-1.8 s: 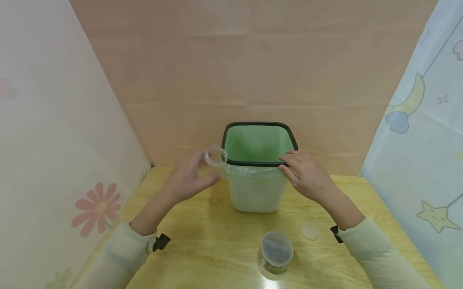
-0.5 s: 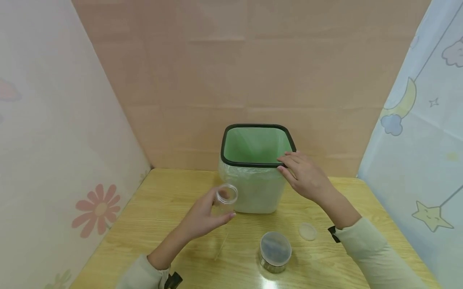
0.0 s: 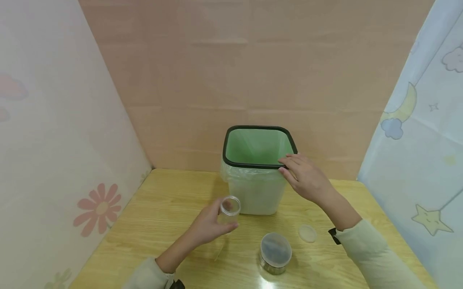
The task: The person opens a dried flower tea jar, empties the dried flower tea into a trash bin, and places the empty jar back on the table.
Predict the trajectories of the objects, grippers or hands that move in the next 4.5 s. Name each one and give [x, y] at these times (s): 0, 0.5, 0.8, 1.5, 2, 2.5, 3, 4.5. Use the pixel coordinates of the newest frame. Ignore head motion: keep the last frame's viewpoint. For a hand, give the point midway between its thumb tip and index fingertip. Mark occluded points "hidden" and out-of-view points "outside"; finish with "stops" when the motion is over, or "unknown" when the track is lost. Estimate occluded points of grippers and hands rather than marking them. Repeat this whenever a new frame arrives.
small empty clear jar: [229, 214] [230, 227] [230, 230] [230, 235] [228, 236] [227, 236] [229, 231] [229, 231]
left hand: [238, 217] [238, 229] [237, 233] [237, 238] [236, 238] [231, 242] [222, 253] [240, 272]

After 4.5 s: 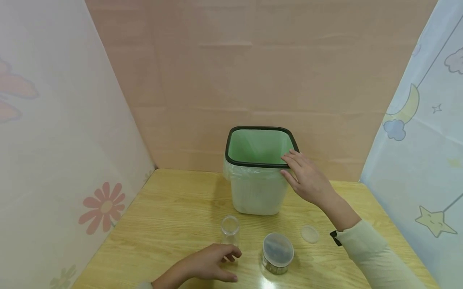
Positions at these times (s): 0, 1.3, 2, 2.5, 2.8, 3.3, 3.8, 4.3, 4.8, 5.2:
left hand: [242, 271] [263, 260] [270, 259] [273, 256] [274, 255] [277, 254] [279, 255] stops
right hand: [286, 166] [290, 175] [280, 203] [273, 222] [273, 228] [275, 237] [277, 241] [277, 246] [274, 251] [271, 250]

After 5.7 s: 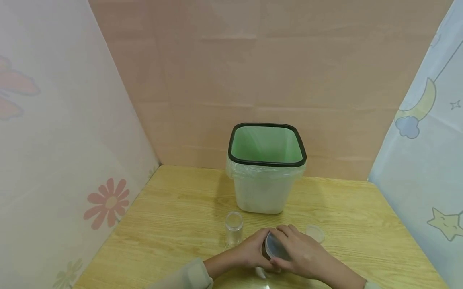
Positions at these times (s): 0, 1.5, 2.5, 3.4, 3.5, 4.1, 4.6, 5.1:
wide lidded jar of dried flower tea: [275, 249] [267, 246] stops
left hand: [284, 254] [277, 252] [275, 251] [275, 250] [275, 250] [275, 252] stops
right hand: [273, 248] [267, 246] [267, 247] [266, 243] [265, 244] [265, 245] [263, 250] [266, 242]

